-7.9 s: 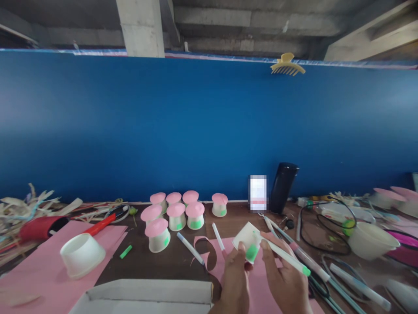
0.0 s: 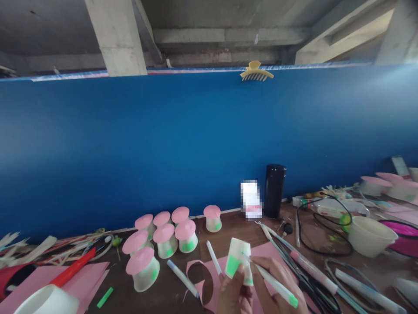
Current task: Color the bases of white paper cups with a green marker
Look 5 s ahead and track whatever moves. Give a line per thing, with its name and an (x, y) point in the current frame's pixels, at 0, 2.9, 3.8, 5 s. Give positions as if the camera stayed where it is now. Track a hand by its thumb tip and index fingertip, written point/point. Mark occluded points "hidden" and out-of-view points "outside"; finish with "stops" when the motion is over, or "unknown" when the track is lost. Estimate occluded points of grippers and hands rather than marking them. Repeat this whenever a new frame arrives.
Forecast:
white marker with green end: (273, 283) (277, 270) (284, 279) hidden
right hand: (254, 272)/(251, 264) (259, 266)/(256, 256) (264, 271)/(261, 255) unknown

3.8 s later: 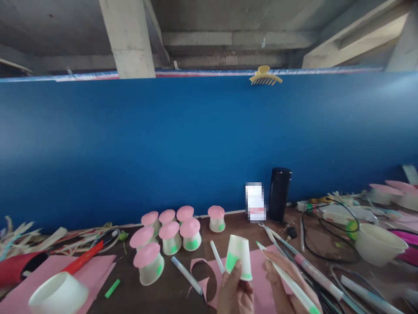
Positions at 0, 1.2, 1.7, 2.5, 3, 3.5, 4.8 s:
white paper cup with green patch: (238, 256) hidden hidden (245, 246) stops
white marker with green end: (289, 280) hidden (283, 264) stops

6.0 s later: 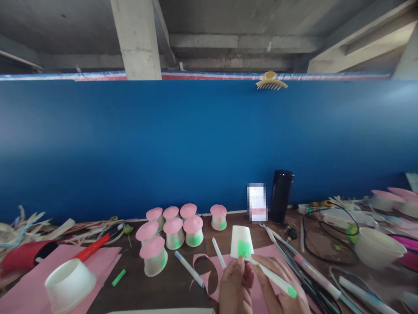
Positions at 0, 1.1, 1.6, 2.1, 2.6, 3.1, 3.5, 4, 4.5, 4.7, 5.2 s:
white marker with green end: (273, 277) (277, 275) (279, 276) (279, 275) (279, 275) (281, 274) (289, 275) (281, 275) (281, 274) (290, 278) (285, 278)
right hand: (259, 273)/(252, 260) (261, 272)/(255, 260) (261, 272)/(257, 258) (262, 272)/(256, 260) (262, 271)/(256, 260) (263, 272)/(258, 259) (268, 269)/(264, 257) (264, 271)/(258, 258) (264, 271)/(258, 259) (268, 271)/(263, 259) (266, 271)/(261, 257)

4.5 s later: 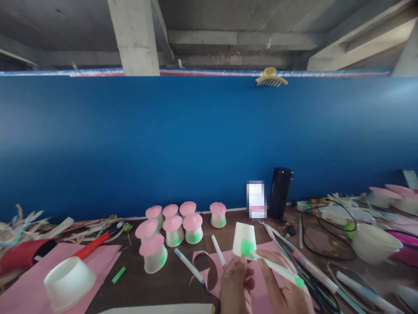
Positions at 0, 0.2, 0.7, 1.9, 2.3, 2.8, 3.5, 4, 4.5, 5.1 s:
white marker with green end: (280, 270) (289, 273) (284, 273) (288, 270) (288, 271) (287, 270) (287, 271) (281, 273) stops
left hand: (245, 255)/(246, 260) (245, 255)/(246, 260) (247, 256)/(249, 261) (241, 255)/(242, 257) (243, 255)/(244, 259) (246, 257)/(248, 261) (246, 256)/(249, 262) (249, 256)/(253, 262) (250, 257)/(255, 266) (251, 257)/(256, 267)
right hand: (263, 266)/(257, 255) (267, 267)/(262, 255) (265, 267)/(260, 253) (269, 264)/(265, 253) (268, 264)/(264, 254) (267, 263)/(262, 252) (266, 265)/(261, 255) (263, 269)/(257, 259) stops

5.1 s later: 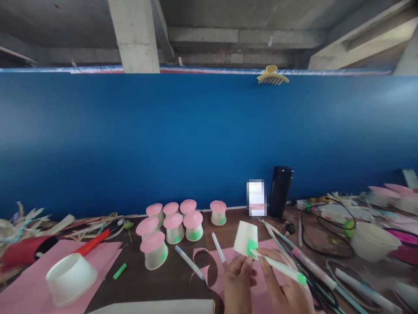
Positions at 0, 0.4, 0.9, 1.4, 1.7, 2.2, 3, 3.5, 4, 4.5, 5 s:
left hand: (251, 254)/(256, 264) (248, 253)/(254, 264) (248, 255)/(254, 261) (248, 254)/(253, 261) (246, 253)/(250, 261) (246, 253)/(249, 259) (245, 253)/(247, 260) (247, 253)/(247, 257) (247, 252)/(249, 261) (246, 251)/(246, 258) unknown

